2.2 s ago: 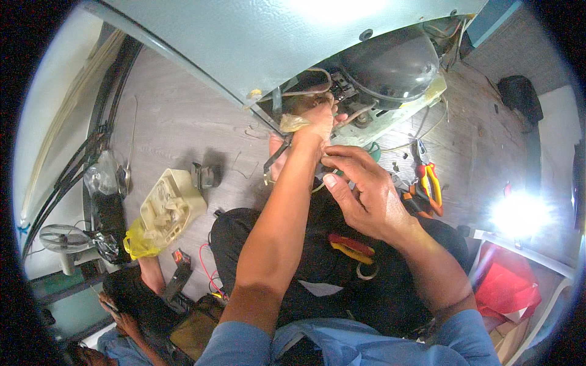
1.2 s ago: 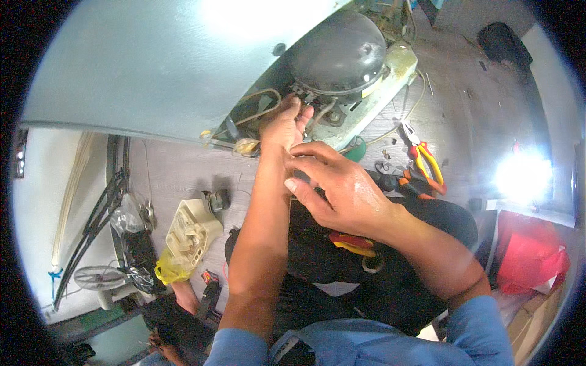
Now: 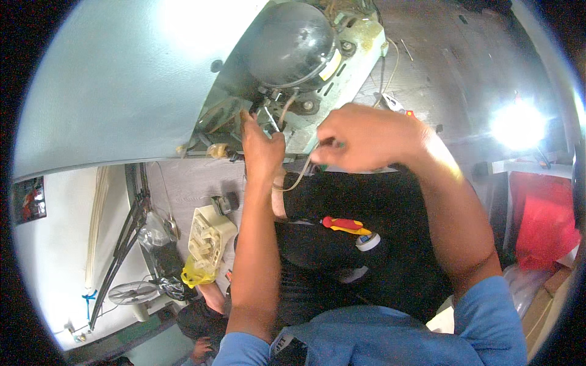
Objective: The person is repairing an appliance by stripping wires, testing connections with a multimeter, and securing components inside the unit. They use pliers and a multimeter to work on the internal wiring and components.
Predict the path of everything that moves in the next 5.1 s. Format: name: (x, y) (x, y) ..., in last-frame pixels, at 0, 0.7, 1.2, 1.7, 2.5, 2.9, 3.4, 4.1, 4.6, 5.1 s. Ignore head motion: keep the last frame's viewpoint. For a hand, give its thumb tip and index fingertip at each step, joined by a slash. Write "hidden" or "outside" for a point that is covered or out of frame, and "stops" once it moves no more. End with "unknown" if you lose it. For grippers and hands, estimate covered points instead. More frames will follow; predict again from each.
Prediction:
small round black overload protector: hidden hidden hidden hidden hidden hidden hidden (286, 119) (282, 121) (309, 120)
left hand: (274, 129)/(247, 110) (264, 129)/(253, 129) (269, 118)/(262, 114) (275, 114)/(262, 103) (276, 105)/(266, 100) (275, 102)/(266, 96) (273, 104)/(264, 99) (277, 107)/(277, 112) (282, 109)/(283, 113) (279, 108)/(281, 108)
right hand: (315, 158)/(334, 148) (334, 105)/(342, 97) (330, 107)/(343, 100) (334, 115)/(346, 108) (328, 129)/(338, 122) (328, 130)/(338, 123) (329, 131)/(337, 124) (291, 120)/(293, 118) (283, 118)/(281, 118) (298, 133)/(302, 130)

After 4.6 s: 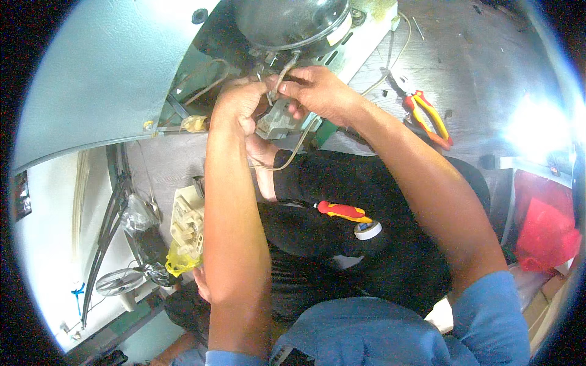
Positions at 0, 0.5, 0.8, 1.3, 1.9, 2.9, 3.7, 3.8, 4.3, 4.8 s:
small round black overload protector: (274, 92) (306, 92) (282, 151) (216, 255) (222, 251) (222, 251) hidden hidden hidden hidden
small black compressor relay: hidden hidden hidden (234, 213) (234, 213) (317, 97) (284, 83) (281, 78) (264, 76) (256, 78)
beige power cord: (287, 163) (287, 163) (282, 166) (273, 172) (295, 152) (291, 165) stops
left hand: (274, 78)/(275, 83) (271, 77)/(272, 77) (286, 171)/(261, 135) (225, 251)/(214, 250) (241, 229)/(228, 221) (270, 119)/(239, 102) (266, 83)/(268, 83) (264, 79)/(269, 82) (258, 83)/(265, 83) (254, 82)/(259, 81)
right hand: (276, 88)/(273, 89) (292, 106)/(297, 103) (293, 156)/(296, 152) (283, 173)/(284, 158) (307, 141)/(314, 134) (307, 110)/(306, 96) (286, 93)/(298, 97) (286, 86)/(299, 93) (280, 83)/(286, 88) (275, 88)/(280, 90)

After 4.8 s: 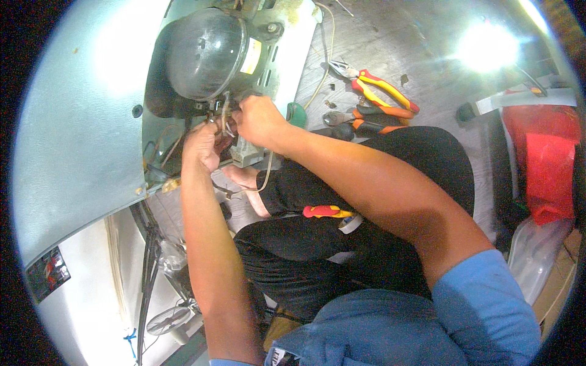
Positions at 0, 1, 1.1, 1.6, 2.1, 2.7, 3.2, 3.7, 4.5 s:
left hand: (221, 120)/(225, 117) (222, 117)/(227, 116) (222, 119)/(227, 117) (227, 117)/(230, 115) (234, 113)/(233, 114) (230, 107)/(221, 108) (228, 109)/(220, 109) (225, 107)/(214, 108) (231, 107)/(221, 111)
right hand: (236, 121)/(243, 120) (239, 122)/(242, 121) (239, 124)/(243, 123) (240, 127)/(244, 126) (240, 115)/(240, 109) (245, 113)/(242, 104) (244, 111)/(238, 101) (244, 114)/(238, 104) (209, 41)/(225, 26)

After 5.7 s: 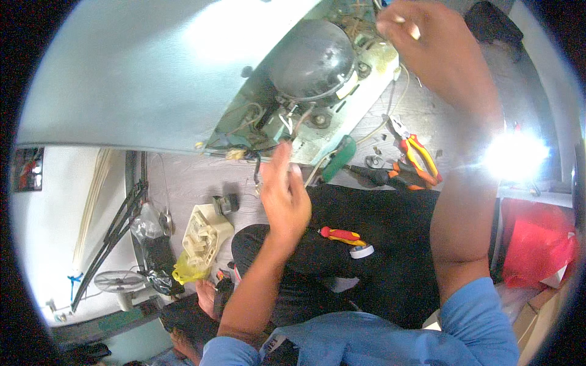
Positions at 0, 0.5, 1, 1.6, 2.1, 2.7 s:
beige power cord: (309, 180) (309, 180) (288, 201) (309, 177) (307, 186) (307, 186)
left hand: (293, 169)/(288, 148) (285, 151)/(280, 141) (271, 192)/(261, 180) (300, 163)/(296, 159) (278, 217)/(278, 207) (217, 268)/(210, 260)
right hand: (381, 28)/(389, 25) (372, 55)/(376, 47) (345, 96)/(354, 89) (272, 141)/(274, 135) (285, 126)/(284, 116) (344, 150)/(348, 151)

